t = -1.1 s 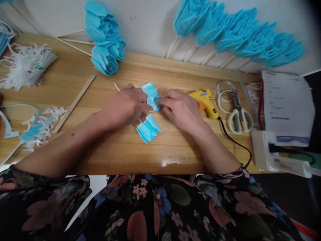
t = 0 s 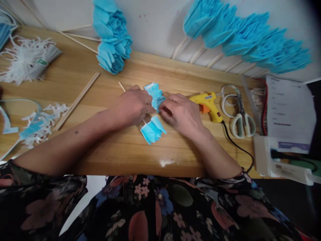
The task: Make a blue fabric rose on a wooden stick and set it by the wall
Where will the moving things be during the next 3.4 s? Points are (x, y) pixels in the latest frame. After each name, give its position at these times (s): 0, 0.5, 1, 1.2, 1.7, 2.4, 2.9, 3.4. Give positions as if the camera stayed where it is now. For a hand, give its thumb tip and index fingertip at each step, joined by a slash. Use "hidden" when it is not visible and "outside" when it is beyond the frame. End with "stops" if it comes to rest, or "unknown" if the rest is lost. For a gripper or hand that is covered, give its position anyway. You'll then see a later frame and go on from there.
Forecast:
right hand: (161, 108)/(161, 110) (161, 108)/(160, 110) (161, 109)/(161, 111) (161, 109)/(161, 111) (167, 106)/(165, 108) (162, 108)/(162, 110) (167, 103)/(166, 106) (169, 104)/(160, 103)

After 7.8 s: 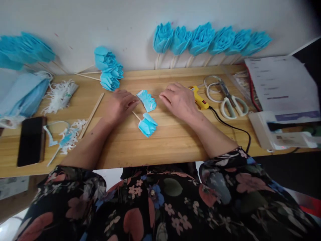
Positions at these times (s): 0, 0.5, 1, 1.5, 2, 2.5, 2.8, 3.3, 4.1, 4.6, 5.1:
blue fabric petal strip: (147, 100) (147, 100) (147, 100) (147, 100) (147, 100) (147, 100) (147, 100) (148, 101) (142, 94) (144, 96) (151, 85)
wooden stick with partly made blue rose: (146, 125) (146, 125) (147, 125) (156, 124) (156, 128) (157, 125) stops
left hand: (139, 101)/(137, 103) (134, 97)/(133, 99) (137, 115)/(141, 116) (140, 120)/(141, 124) (138, 128)/(133, 133) (142, 127)/(136, 130) (143, 110)/(147, 111) (138, 101)/(142, 101) (142, 100)/(137, 107) (145, 104)/(139, 110) (139, 95)/(136, 106)
right hand: (161, 95)/(162, 99) (164, 91)/(164, 95) (157, 128)/(159, 119) (162, 115)/(165, 117) (192, 99)/(188, 98) (196, 102)/(199, 98) (180, 103)/(178, 104) (156, 101)/(157, 101) (148, 96)/(155, 100) (145, 105)/(149, 107) (150, 96)/(157, 102)

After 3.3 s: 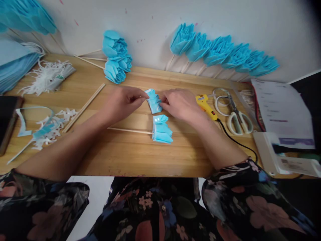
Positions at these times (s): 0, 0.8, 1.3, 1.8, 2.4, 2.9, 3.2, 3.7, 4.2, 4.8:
blue fabric petal strip: (153, 101) (153, 90) (157, 93) (167, 81) stops
left hand: (144, 99)/(147, 100) (153, 97)/(143, 105) (157, 103)/(146, 108) (153, 89)/(144, 103) (153, 100)/(153, 103) (153, 99)/(149, 102) (151, 100)/(148, 103) (150, 99)/(148, 104) (151, 101)/(152, 104) (152, 99)/(152, 104)
right hand: (162, 103)/(163, 103) (160, 94)/(165, 101) (157, 103)/(159, 107) (163, 94)/(168, 103) (157, 97)/(161, 104) (155, 98)/(155, 104) (155, 99)/(156, 105) (154, 99)/(156, 104) (155, 97)/(161, 104) (160, 93)/(160, 105)

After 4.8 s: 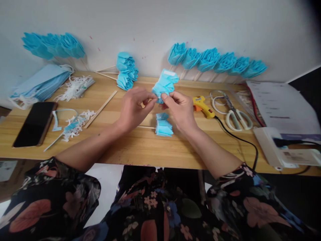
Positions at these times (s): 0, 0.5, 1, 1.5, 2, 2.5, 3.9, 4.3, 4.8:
left hand: (155, 98)/(155, 103) (155, 98)/(152, 102) (154, 98)/(152, 104) (153, 99)/(151, 104) (155, 99)/(154, 103) (153, 99)/(152, 103) (154, 90)/(149, 98) (153, 90)/(152, 95) (157, 99)/(148, 104)
right hand: (161, 93)/(162, 103) (158, 97)/(160, 106) (157, 97)/(161, 106) (156, 97)/(160, 107) (157, 95)/(161, 105) (156, 97)/(161, 106) (167, 88)/(169, 96) (165, 91)/(167, 97) (161, 92)/(162, 100)

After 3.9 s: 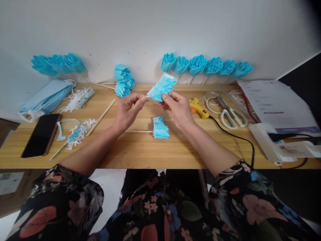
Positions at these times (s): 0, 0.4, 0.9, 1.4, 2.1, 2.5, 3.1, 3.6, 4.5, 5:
blue fabric petal strip: (162, 88) (159, 91) (155, 93) (153, 92) (157, 94) (157, 93) (156, 94) (155, 95) stops
left hand: (148, 97)/(144, 104) (147, 97)/(147, 101) (151, 104)/(144, 110) (151, 103)/(143, 109) (154, 104)/(146, 111) (151, 104)/(145, 109) (152, 104)/(146, 109) (148, 106)/(145, 108) (149, 107)/(144, 110) (150, 103)/(146, 107)
right hand: (160, 94)/(163, 101) (158, 96)/(160, 102) (154, 98)/(156, 104) (148, 105)/(153, 104) (155, 101)/(159, 105) (155, 101)/(159, 106) (155, 102)/(159, 107) (154, 101)/(155, 107) (153, 103)/(158, 109) (154, 103)/(160, 109)

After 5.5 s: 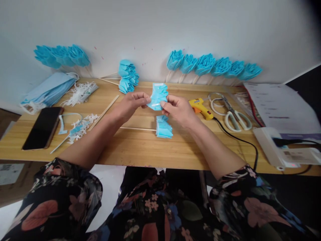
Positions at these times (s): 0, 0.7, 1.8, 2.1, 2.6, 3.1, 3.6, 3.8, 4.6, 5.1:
blue fabric petal strip: (159, 96) (165, 88) (164, 89) (164, 88) (164, 89) (166, 87) (166, 87) (162, 90) (161, 105) (158, 90)
left hand: (152, 100)/(148, 105) (154, 96)/(148, 101) (152, 101)/(153, 104) (154, 101)/(152, 105) (154, 100)/(151, 106) (151, 93)/(147, 99) (98, 93)/(93, 97) (84, 109)/(83, 115) (152, 106)/(159, 115) (158, 101)/(158, 101)
right hand: (157, 102)/(163, 109) (159, 97)/(162, 104) (156, 101)/(159, 104) (157, 101)/(159, 103) (158, 98)/(160, 102) (162, 96)/(163, 99) (161, 95)/(163, 98) (158, 98)/(161, 100) (163, 115)/(168, 117) (174, 107)/(171, 106)

